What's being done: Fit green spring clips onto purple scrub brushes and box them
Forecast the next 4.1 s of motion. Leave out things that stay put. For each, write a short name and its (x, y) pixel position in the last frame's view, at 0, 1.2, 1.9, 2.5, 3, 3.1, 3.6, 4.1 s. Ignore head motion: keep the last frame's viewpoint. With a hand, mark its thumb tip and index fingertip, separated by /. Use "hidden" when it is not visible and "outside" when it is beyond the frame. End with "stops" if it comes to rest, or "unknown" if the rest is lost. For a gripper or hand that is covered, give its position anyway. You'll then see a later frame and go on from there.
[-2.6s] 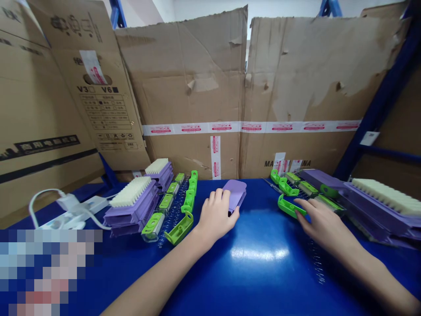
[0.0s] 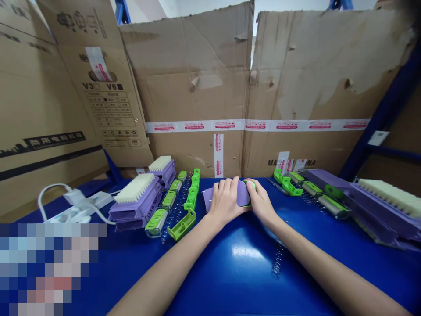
purple scrub brush: (228, 197) (234, 200) (232, 183) (232, 195) (243, 191) (239, 189) (230, 191) (227, 192)
green end cap clip: (251, 186) (245, 185) (242, 179) (221, 175) hidden hidden hidden hidden
metal coil spring: (279, 257) (279, 257) (279, 257) (279, 257) (279, 257) (279, 257) (279, 257) (276, 223)
left hand: (249, 202)/(239, 177) (247, 209)/(243, 188) (248, 193)/(229, 168) (227, 177)/(218, 170) (238, 202)/(239, 181) (245, 213)/(247, 189) (233, 202)/(230, 183) (279, 257)/(268, 238)
right hand: (248, 181)/(242, 181) (252, 186)/(244, 180) (259, 177)/(250, 172) (234, 197)/(240, 175) (239, 195)/(252, 176) (240, 196)/(250, 177) (249, 190)/(247, 186) (273, 183)/(275, 182)

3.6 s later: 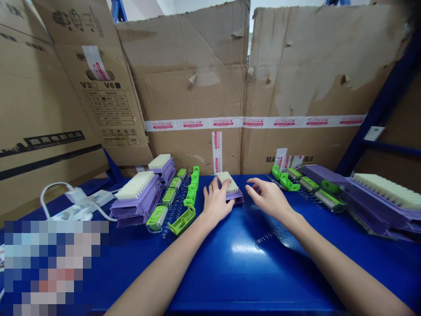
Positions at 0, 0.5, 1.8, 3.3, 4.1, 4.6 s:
purple scrub brush: (229, 187) (226, 188) (226, 188) (226, 188) (223, 181) (222, 180)
metal coil spring: (266, 238) (272, 216) (253, 208) (253, 205) (242, 201) (248, 206)
small green plastic plate: (330, 198) (330, 198) hidden hidden hidden (258, 179)
clear plastic case: (331, 204) (331, 204) hidden (259, 196) (261, 195) (264, 194)
left hand: (233, 198)/(229, 180) (276, 249)/(266, 231) (251, 220)/(248, 209) (248, 217)/(247, 208) (235, 205)/(235, 199) (240, 208)/(238, 203)
right hand: (248, 186)/(246, 182) (271, 179)/(273, 178) unknown

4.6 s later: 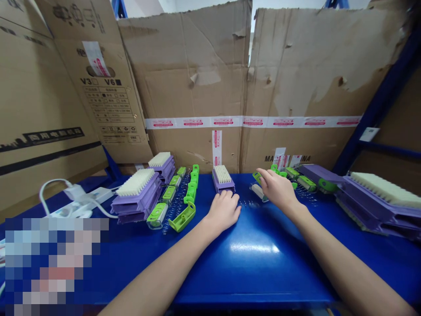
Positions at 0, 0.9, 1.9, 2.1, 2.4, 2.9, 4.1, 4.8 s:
metal coil spring: (247, 204) (235, 180) (236, 177) (237, 176) (248, 173) (257, 174) (263, 190) (260, 188)
small green plastic plate: (257, 177) (240, 201) (242, 205) stops
left hand: (239, 206)/(237, 201) (231, 191)/(228, 188) (242, 200)/(240, 191) (240, 196)/(240, 180) (243, 200)/(246, 182) (238, 194)/(240, 192) (234, 191)/(237, 192) (241, 196)/(241, 196)
right hand: (261, 179)/(256, 171) (245, 194)/(238, 182) (243, 187)/(248, 185) (239, 188)/(243, 182) (240, 183)/(239, 190) (241, 186)/(239, 183) (236, 195)/(244, 190) (238, 196)/(249, 196)

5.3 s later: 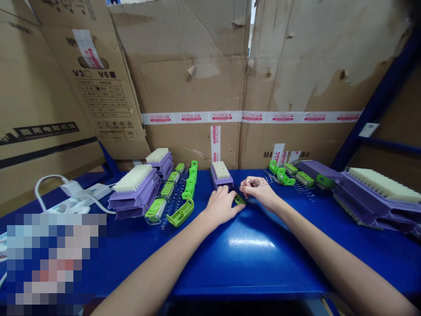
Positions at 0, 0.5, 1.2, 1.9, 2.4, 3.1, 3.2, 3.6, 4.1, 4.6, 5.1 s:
metal coil spring: (261, 182) (261, 185) (255, 203) (255, 203) (251, 202) (257, 187) (256, 188) (256, 188) (256, 185) (251, 172) (242, 181)
small green plastic plate: (239, 200) (233, 197) (232, 189) (233, 188) (232, 191) (235, 190) (234, 189) (233, 187) (234, 187) (234, 190) (231, 189)
left hand: (244, 205)/(237, 197) (235, 202)/(234, 189) (234, 187)/(232, 182) (238, 188)/(236, 178) (237, 193)/(235, 177) (238, 192)/(239, 177) (236, 189)/(235, 176) (235, 186)/(236, 179) (235, 186)/(234, 178) (237, 191)/(234, 178) (238, 193)/(234, 179)
right hand: (240, 189)/(250, 190) (238, 194)/(248, 193) (236, 194)/(243, 197) (235, 194)/(239, 195) (234, 193)/(235, 191) (235, 190)/(234, 178) (234, 191)/(234, 175) (235, 190)/(235, 170) (234, 189)/(235, 169) (234, 190)/(233, 178) (234, 191)/(235, 187)

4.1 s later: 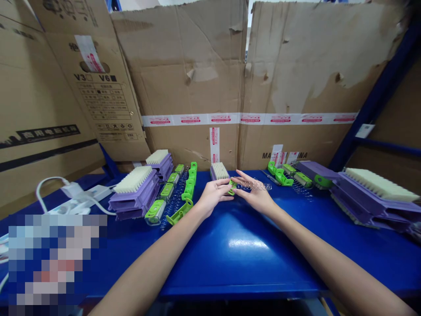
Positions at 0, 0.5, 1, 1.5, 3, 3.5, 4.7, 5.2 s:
metal coil spring: (254, 185) (249, 173) (241, 181) (252, 191) (248, 191) (248, 203) (241, 186) (242, 184)
small green plastic plate: (232, 188) (233, 191) (229, 189) (231, 190) (230, 197) (232, 200) (232, 206) (233, 205)
left hand: (234, 186)/(233, 179) (236, 192)/(233, 179) (237, 194)/(233, 179) (232, 195)/(233, 181) (233, 196)/(234, 186) (241, 201)/(242, 190) (233, 207)/(243, 203) (237, 210)/(244, 201)
right hand: (233, 190)/(234, 170) (232, 190)/(232, 179) (233, 191)/(233, 188) (235, 194)/(234, 190) (232, 197)/(234, 193) (231, 198)/(237, 194) (233, 197)/(236, 197) (233, 195)/(236, 198)

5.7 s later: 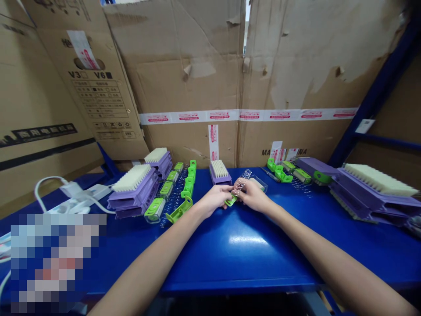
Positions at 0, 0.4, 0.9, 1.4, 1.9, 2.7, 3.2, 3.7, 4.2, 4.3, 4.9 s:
metal coil spring: (243, 180) (239, 185) (249, 187) (250, 187) (247, 186) (247, 185) (248, 187) (248, 184) (253, 181) stops
left hand: (233, 200)/(242, 193) (236, 198)/(242, 193) (234, 198)/(238, 188) (233, 195)/(236, 187) (234, 195)/(236, 187) (233, 197)/(234, 186) (233, 195)/(232, 184) (236, 194)/(236, 188) (241, 194)/(239, 185) (241, 193)/(238, 185) (240, 197)/(241, 187)
right hand: (234, 191)/(235, 192) (236, 195)/(232, 196) (234, 199)/(232, 195) (234, 197)/(232, 193) (235, 199)/(233, 193) (233, 196)/(232, 192) (234, 197)/(231, 192) (235, 201)/(233, 198) (239, 196)/(238, 192) stops

